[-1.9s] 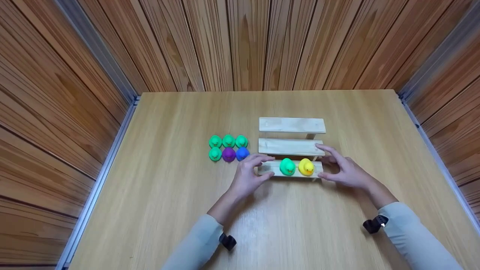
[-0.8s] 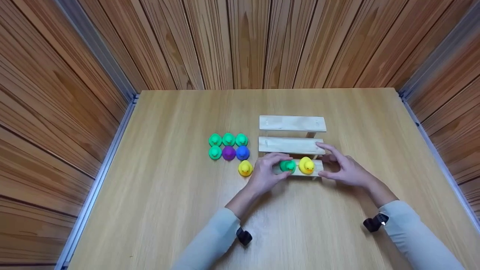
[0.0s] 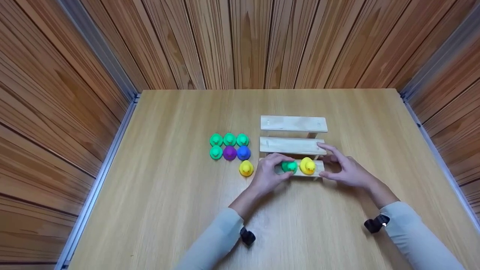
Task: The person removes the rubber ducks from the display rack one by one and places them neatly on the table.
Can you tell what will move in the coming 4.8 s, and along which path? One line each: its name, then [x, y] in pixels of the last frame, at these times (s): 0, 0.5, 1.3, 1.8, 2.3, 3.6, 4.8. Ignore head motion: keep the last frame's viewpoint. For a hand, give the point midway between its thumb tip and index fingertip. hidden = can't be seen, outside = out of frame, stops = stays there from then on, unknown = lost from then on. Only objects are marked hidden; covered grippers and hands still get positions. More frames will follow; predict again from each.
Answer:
green rubber duck: [289, 167] [289, 166] [275, 166] [264, 165] [250, 163] [229, 166] [229, 168]
left hand: [298, 167] [297, 167] [282, 167] [271, 165] [257, 163] [236, 168] [235, 170]

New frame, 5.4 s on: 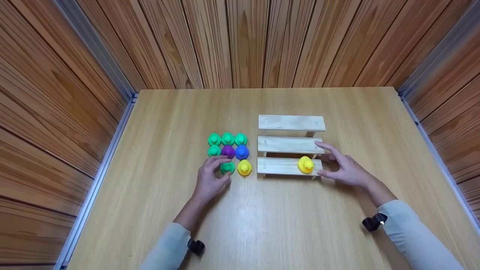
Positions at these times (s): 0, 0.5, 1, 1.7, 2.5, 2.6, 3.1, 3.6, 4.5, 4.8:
yellow rubber duck: [305, 165] [305, 165] [305, 165] [305, 165] [305, 165] [305, 165] [306, 166] [306, 165] [299, 167] [293, 168]
left hand: [235, 168] [243, 163] [265, 162] [298, 164] [314, 169] [315, 169] [315, 167] [315, 166] [307, 166] [302, 168]

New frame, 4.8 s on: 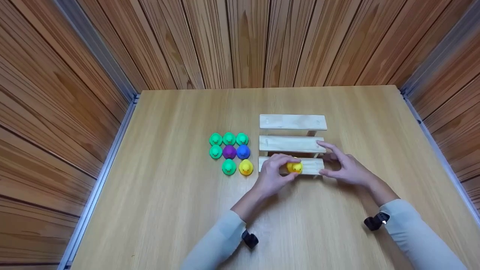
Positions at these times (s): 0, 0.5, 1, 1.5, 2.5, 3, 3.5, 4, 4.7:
yellow rubber duck: [295, 167] [283, 167] [269, 166] [252, 164] [223, 162] [215, 164] stops
left hand: [303, 167] [291, 168] [275, 167] [259, 165] [229, 164] [220, 165] stops

